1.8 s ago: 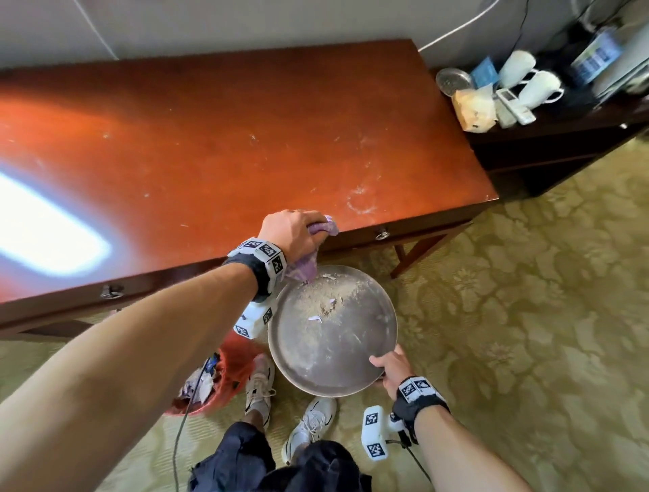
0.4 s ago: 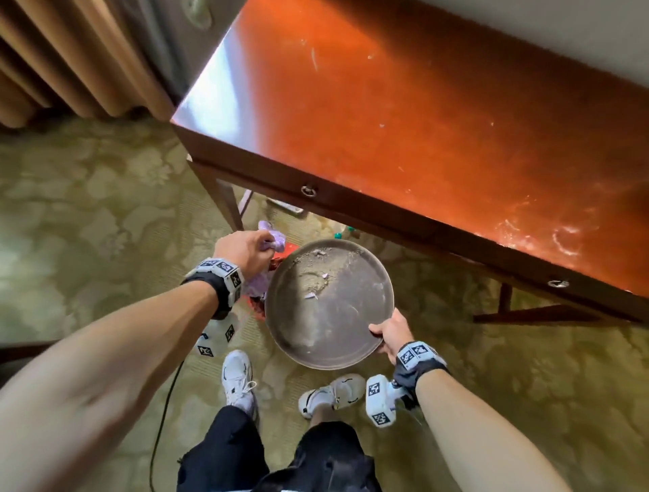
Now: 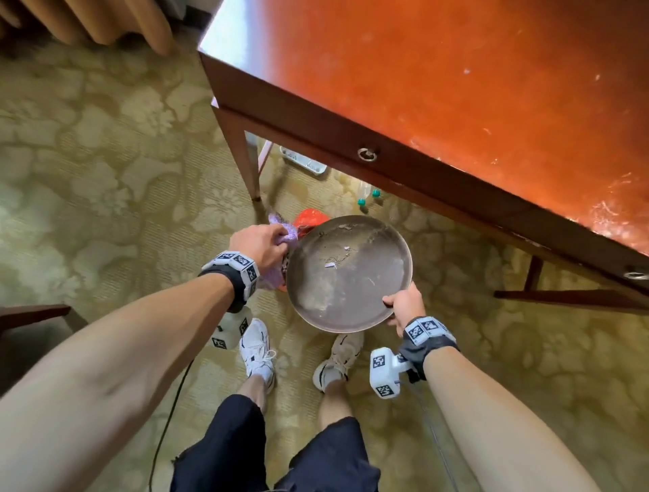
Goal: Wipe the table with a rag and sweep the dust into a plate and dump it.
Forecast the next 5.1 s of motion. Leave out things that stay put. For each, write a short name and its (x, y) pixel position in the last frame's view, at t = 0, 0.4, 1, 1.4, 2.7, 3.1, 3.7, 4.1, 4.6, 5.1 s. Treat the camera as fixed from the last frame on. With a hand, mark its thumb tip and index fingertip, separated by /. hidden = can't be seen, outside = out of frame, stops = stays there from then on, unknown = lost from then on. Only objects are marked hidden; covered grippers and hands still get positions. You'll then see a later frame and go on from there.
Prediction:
round metal plate: (350, 274) (338, 268) (320, 259) (317, 263) stops
purple patterned rag: (279, 249) (278, 261) (261, 266) (258, 269) (256, 268) (257, 268) (261, 270) stops
left hand: (284, 241)/(284, 235) (285, 253)/(282, 244) (269, 257)/(264, 244) (265, 262)/(259, 248) (263, 263)/(257, 249) (264, 261)/(258, 248) (268, 263)/(262, 251) (267, 262)/(262, 250) (269, 263)/(264, 250) (272, 262)/(267, 249)
right hand: (385, 301)/(390, 283) (371, 273)/(381, 263) (345, 258)/(353, 246) (333, 263)/(343, 246) (334, 262)/(343, 246) (331, 262)/(340, 246) (333, 259)/(342, 239) (331, 262)/(340, 244) (328, 259)/(335, 240) (329, 260)/(335, 244)

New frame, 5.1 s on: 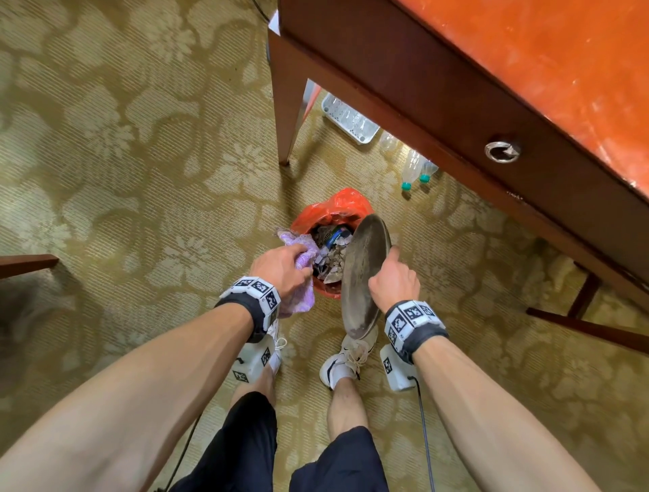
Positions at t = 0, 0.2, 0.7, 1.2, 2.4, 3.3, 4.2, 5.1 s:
round metal plate: (365, 275) (363, 272) (365, 277) (372, 277) (391, 270) (399, 275) (398, 269) (400, 275)
purple patterned rag: (300, 271) (298, 269) (303, 270) (330, 260) (364, 241) (371, 240) (366, 242) (364, 249)
left hand: (311, 265)/(305, 244) (308, 264)/(302, 243) (312, 263)/(307, 243) (335, 262)/(335, 236) (369, 248)/(375, 235) (382, 240)/(381, 229) (378, 237)/(378, 230) (370, 226)/(359, 230)
right hand: (385, 276)/(394, 254) (390, 276)/(401, 255) (398, 281)/(412, 267) (401, 276)/(409, 261) (427, 265)/(425, 255) (427, 269)/(433, 249) (425, 265)/(434, 240) (427, 274)/(433, 246)

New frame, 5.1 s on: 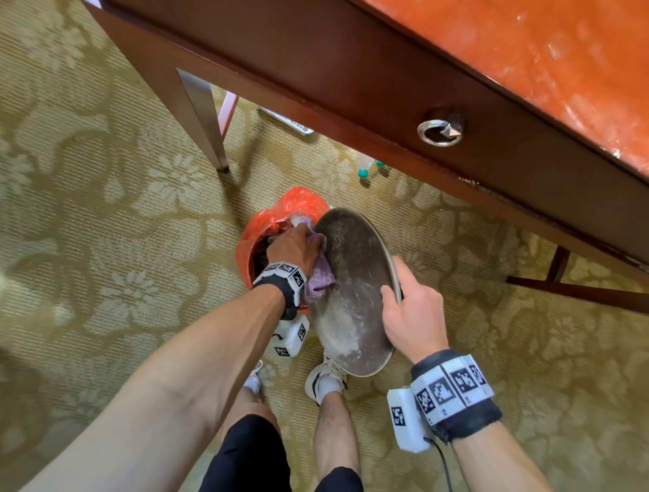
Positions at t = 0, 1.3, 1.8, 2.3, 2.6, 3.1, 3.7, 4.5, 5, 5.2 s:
round metal plate: (354, 292) (358, 297) (353, 295) (356, 289) (358, 291) (367, 293) (425, 376) outside outside outside
purple patterned rag: (317, 260) (311, 277) (322, 257) (325, 284) (320, 265) (297, 299) (310, 329) outside outside outside
left hand: (319, 232)/(309, 238) (326, 269)/(319, 269) (335, 245)/(335, 238) (332, 272)/(331, 269) (326, 254)/(323, 251) (301, 293)/(295, 289) (342, 321)/(333, 295) outside outside outside
right hand: (385, 287)/(388, 251) (387, 292)/(396, 259) (382, 289)/(394, 255) (390, 284)/(400, 252) (392, 288)/(401, 255) (408, 293)/(418, 259) (540, 409)/(539, 336) outside outside outside

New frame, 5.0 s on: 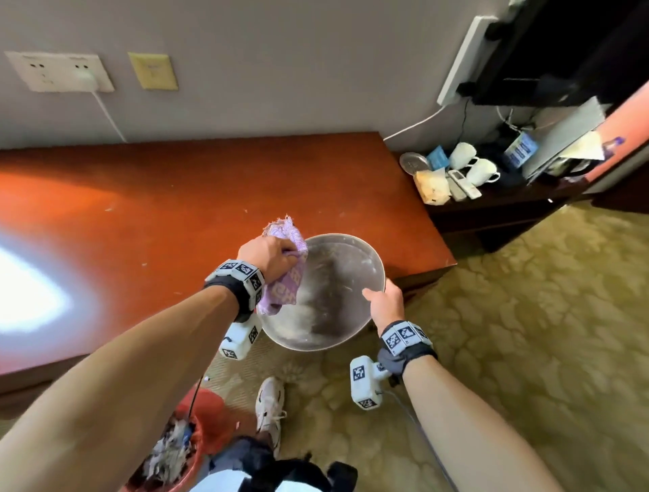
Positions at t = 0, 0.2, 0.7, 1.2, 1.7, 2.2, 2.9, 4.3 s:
round metal plate: (322, 292) (345, 276) (384, 254) (405, 243) (399, 253) (406, 242) stops
purple patterned rag: (285, 266) (312, 243) (356, 226) (380, 214) (375, 212) (344, 199) (327, 196) (348, 172)
left hand: (300, 249)/(299, 247) (326, 228)/(326, 228) (369, 214)/(369, 215) (391, 201)/(388, 202) (385, 205)/(384, 205) (346, 200)/(341, 188) (312, 196)/(309, 182) (319, 182)/(299, 163)
right hand: (365, 291)/(366, 280) (386, 275)/(387, 265) (424, 256)/(427, 251) (449, 243)/(452, 242) (445, 264)/(447, 266) (384, 216)/(379, 214) (344, 202)/(350, 201) (333, 176)/(348, 161)

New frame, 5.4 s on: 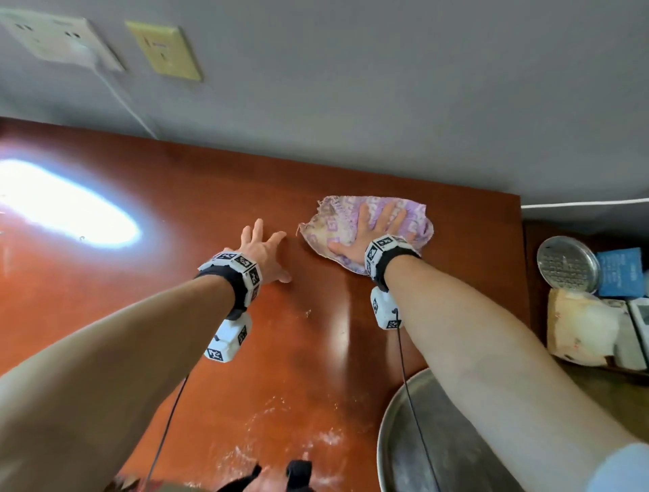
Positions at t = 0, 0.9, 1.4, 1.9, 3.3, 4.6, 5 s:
purple patterned rag: (365, 231) (432, 210) (312, 284) (309, 329) (267, 385) (308, 379) (278, 396)
left hand: (289, 280)/(284, 232) (316, 280)/(310, 229) (231, 327)/(225, 270) (255, 342)/(254, 289) (189, 396)/(193, 337) (172, 424)/(182, 367) (167, 423)/(178, 367)
right hand: (324, 246)/(364, 209) (386, 215)/(428, 193) (268, 300)/(316, 258) (267, 346)/(308, 294) (224, 399)/(274, 350) (280, 396)/(311, 355) (248, 409)/(268, 362)

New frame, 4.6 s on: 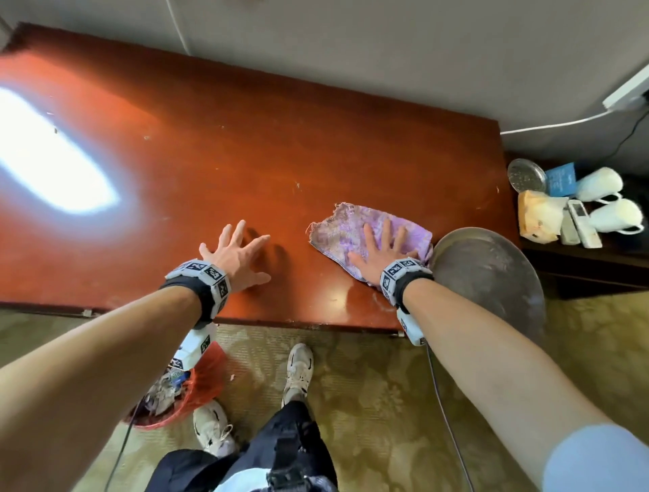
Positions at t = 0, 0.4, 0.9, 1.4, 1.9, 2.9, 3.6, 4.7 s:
purple patterned rag: (369, 241) (349, 253) (362, 272) (287, 285) (362, 279) (301, 283) (281, 276) (58, 267)
left hand: (269, 276)/(269, 235) (266, 274)/(266, 233) (256, 286)/(259, 244) (224, 294)/(225, 251) (264, 283)/(267, 239) (189, 292)/(185, 254) (150, 267)/(153, 231) outside
right hand: (349, 254)/(367, 227) (328, 262)/(336, 232) (340, 276)/(357, 249) (262, 294)/(289, 267) (340, 280)/(367, 261) (269, 285)/(309, 265) (247, 275)/(272, 249) (27, 268)/(60, 240)

